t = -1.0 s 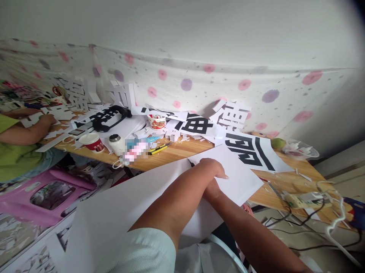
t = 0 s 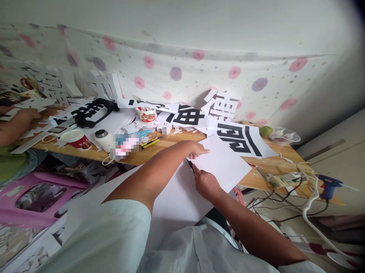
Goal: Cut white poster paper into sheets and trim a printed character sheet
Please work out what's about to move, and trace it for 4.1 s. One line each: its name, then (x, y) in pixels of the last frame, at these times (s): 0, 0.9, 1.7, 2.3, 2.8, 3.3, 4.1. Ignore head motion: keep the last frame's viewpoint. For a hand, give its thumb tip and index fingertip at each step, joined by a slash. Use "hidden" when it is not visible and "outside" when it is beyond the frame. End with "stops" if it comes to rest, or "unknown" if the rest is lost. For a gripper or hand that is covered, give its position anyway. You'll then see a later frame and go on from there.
black utility knife: (192, 165) (199, 177) (209, 190) (213, 195) (219, 202) (223, 209) (239, 217)
left hand: (213, 153)/(199, 158) (215, 155)/(199, 160) (207, 175)/(204, 168) (209, 184)/(206, 169) (210, 188)/(208, 169) stops
right hand: (198, 178)/(194, 165) (208, 190)/(202, 176) (218, 205)/(210, 188) (223, 212)/(215, 190) (230, 219)/(220, 200) (240, 232)/(227, 209) (255, 227)/(238, 215)

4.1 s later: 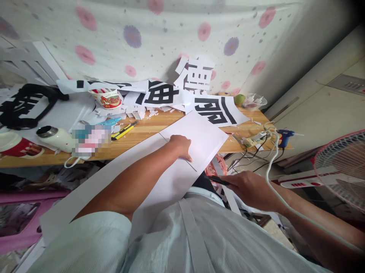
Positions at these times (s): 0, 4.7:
black utility knife: (218, 180) (200, 171)
right hand: (231, 185)/(218, 179) (209, 181)/(200, 170)

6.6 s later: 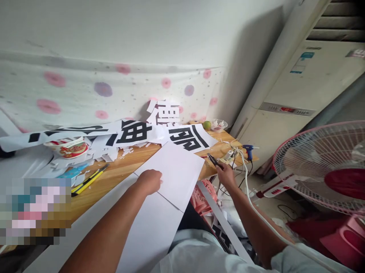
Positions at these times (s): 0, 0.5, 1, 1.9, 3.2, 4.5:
long white poster board: (145, 224) (145, 227) (132, 243) (119, 249) outside outside
small square white sheet: (171, 173) (175, 172) (177, 173) (166, 176) (133, 202) (144, 182)
left hand: (161, 181)/(159, 182) (163, 184)/(159, 184) (162, 188)/(159, 188) (97, 178)/(83, 197) unknown
right hand: (218, 165)/(217, 164) (214, 168)/(214, 166) (185, 185)/(183, 186) (179, 198)/(178, 185) (161, 215)/(155, 215) (171, 205)/(173, 201)

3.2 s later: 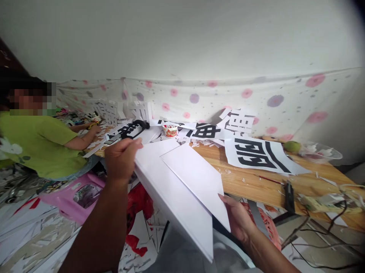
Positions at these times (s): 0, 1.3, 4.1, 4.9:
long white poster board: (168, 186) (172, 204) (177, 187) (167, 179)
small square white sheet: (198, 176) (206, 168) stops
black utility knife: (289, 199) (289, 199) (242, 189) (242, 192)
left hand: (139, 141)/(141, 147) (165, 134)/(161, 147) (176, 115)/(171, 125) (171, 114)/(167, 119)
right hand: (218, 195)/(212, 193) (227, 195)/(227, 195) (248, 196)/(241, 192) (247, 204)/(238, 199)

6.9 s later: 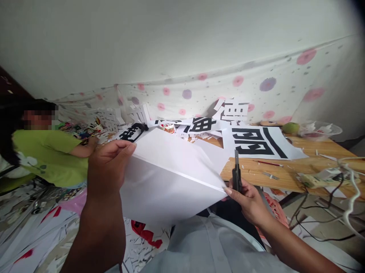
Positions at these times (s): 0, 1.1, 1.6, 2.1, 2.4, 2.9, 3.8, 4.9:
long white poster board: (171, 182) (178, 184) (183, 184) (185, 186) (184, 186) (186, 185) (188, 185) (191, 185)
black utility knife: (237, 176) (239, 169) (241, 169) (238, 164) (233, 166) (233, 168) (233, 166) (242, 173)
left hand: (136, 143)/(134, 140) (193, 137)/(192, 138) (203, 138)/(197, 136) (209, 141)/(203, 142) (211, 137)/(206, 143) (212, 137)/(208, 143) (211, 136)/(208, 143) (214, 140)/(209, 147)
right hand: (226, 188)/(230, 190) (229, 175)/(233, 176) (231, 175)/(232, 175) (237, 177)/(232, 169) (237, 179)/(228, 160) (237, 178)/(228, 159) (240, 179)/(232, 159) (250, 185)/(239, 166)

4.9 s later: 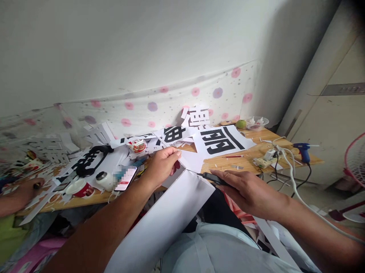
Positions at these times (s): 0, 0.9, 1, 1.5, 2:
black utility knife: (213, 178) (219, 179) (221, 179) (222, 180) (216, 183)
left hand: (182, 152)/(180, 160) (184, 157)/(182, 164) (183, 157)/(181, 163) (181, 158)/(177, 163) (164, 163)/(161, 160)
right hand: (221, 187)/(209, 171) (229, 189)/(215, 171) (233, 190)/(219, 171) (219, 179)/(218, 182) (215, 185)/(213, 185)

